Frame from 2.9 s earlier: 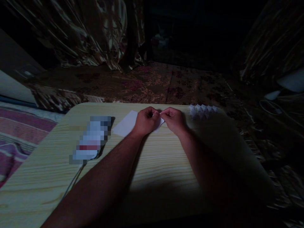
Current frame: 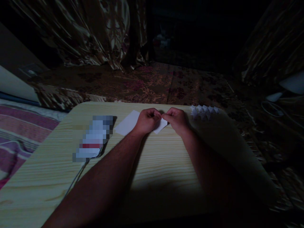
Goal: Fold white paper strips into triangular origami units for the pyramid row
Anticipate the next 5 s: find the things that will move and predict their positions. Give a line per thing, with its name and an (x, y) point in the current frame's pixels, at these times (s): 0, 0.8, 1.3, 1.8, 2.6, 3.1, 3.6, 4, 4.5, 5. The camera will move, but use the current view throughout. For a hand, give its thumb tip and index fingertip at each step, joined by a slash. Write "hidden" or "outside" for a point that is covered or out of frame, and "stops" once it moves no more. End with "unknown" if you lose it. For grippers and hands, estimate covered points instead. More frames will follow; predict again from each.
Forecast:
folded white paper piece: (161, 124) (160, 122) (161, 124) (158, 117) (158, 119) (159, 120) stops
left hand: (162, 117)/(161, 118) (159, 114)/(159, 115) (162, 115)/(161, 117) (155, 110)/(155, 111) (158, 110)/(156, 112) (159, 112)/(158, 113) (160, 113)/(159, 113) (163, 114)/(159, 116) (161, 113)/(160, 112) (158, 111)/(157, 110)

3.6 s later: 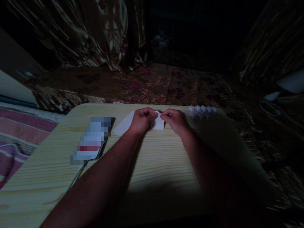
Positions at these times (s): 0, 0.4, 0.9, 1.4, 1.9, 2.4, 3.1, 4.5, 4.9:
folded white paper piece: (158, 121) (159, 123) (159, 122) (159, 122) (164, 113) (160, 111) (160, 114) (159, 118) (157, 116)
left hand: (158, 114)/(157, 114) (161, 115)/(158, 117) (159, 114)/(158, 113) (157, 111)/(156, 111) (159, 117)/(159, 112) (159, 114)/(156, 109) (157, 113)/(156, 108) (156, 110)/(154, 109) (156, 111)/(154, 106)
right hand: (161, 116)/(162, 117) (161, 116)/(163, 119) (163, 116)/(164, 117) (159, 120)/(160, 119) (166, 110)/(167, 112) (161, 113)/(163, 115) (162, 114)/(162, 116) (161, 117)/(158, 109) (159, 118)/(158, 111)

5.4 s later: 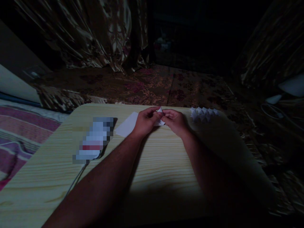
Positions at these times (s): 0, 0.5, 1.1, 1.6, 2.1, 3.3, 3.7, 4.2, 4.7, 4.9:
left hand: (162, 115)/(161, 108) (163, 117)/(161, 116) (159, 117)/(159, 111) (162, 116)/(161, 113) (164, 118)/(163, 115) (161, 116)/(160, 113) (161, 116)/(160, 113) (161, 116)/(161, 114) (161, 115)/(160, 113) (160, 114)/(158, 110)
right hand: (161, 117)/(161, 113) (164, 117)/(162, 107) (164, 117)/(166, 117) (164, 115)/(166, 116) (163, 116)/(165, 117) (162, 116)/(163, 114) (162, 117)/(164, 118) (162, 116)/(165, 118) (162, 116)/(164, 117) (161, 119)/(163, 117)

